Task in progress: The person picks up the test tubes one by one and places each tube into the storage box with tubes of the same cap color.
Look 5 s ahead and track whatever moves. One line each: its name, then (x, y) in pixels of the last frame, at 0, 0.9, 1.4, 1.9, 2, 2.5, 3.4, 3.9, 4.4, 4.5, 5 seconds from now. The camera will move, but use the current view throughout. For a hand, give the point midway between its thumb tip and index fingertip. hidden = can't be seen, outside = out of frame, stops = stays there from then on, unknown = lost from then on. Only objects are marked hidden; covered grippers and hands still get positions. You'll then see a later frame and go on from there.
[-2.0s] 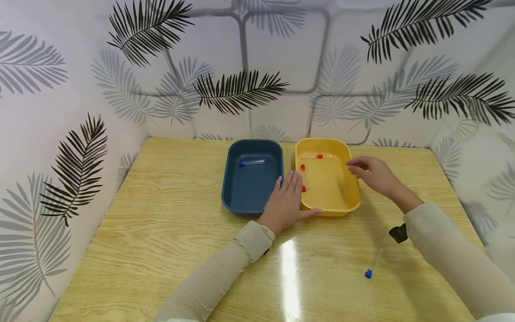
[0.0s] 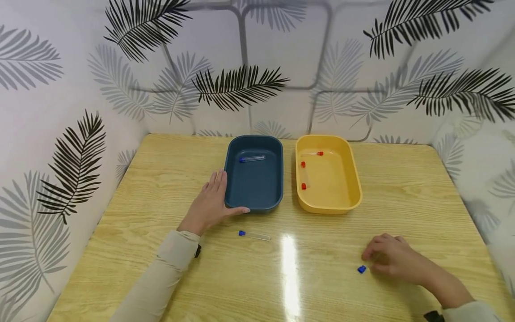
clear test tube with blue cap: (372, 262) (362, 255) (362, 241) (357, 205) (353, 199) (332, 168) (287, 147) (256, 147) (241, 163) (238, 167) (238, 174)
right hand: (360, 256) (353, 250) (353, 237) (348, 204) (344, 197) (327, 166) (284, 144) (256, 144) (243, 159) (241, 163) (238, 170)

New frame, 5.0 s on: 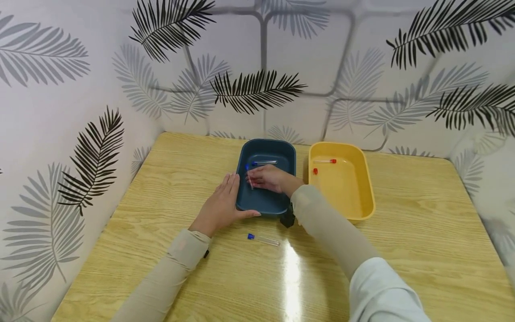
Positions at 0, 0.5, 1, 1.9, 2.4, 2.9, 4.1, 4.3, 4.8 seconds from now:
right hand: (250, 173) (250, 175) (251, 175) (257, 168) (259, 161) (275, 177) (266, 232) stops

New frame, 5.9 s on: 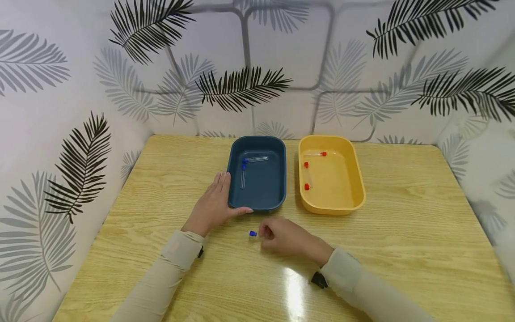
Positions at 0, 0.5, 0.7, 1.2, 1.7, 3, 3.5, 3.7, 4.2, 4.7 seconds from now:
clear test tube with blue cap: (264, 237) (276, 215) (281, 203) (284, 186) (275, 168) (257, 165) (257, 168) stops
right hand: (264, 232) (276, 213) (279, 200) (282, 182) (274, 166) (257, 164) (257, 167) stops

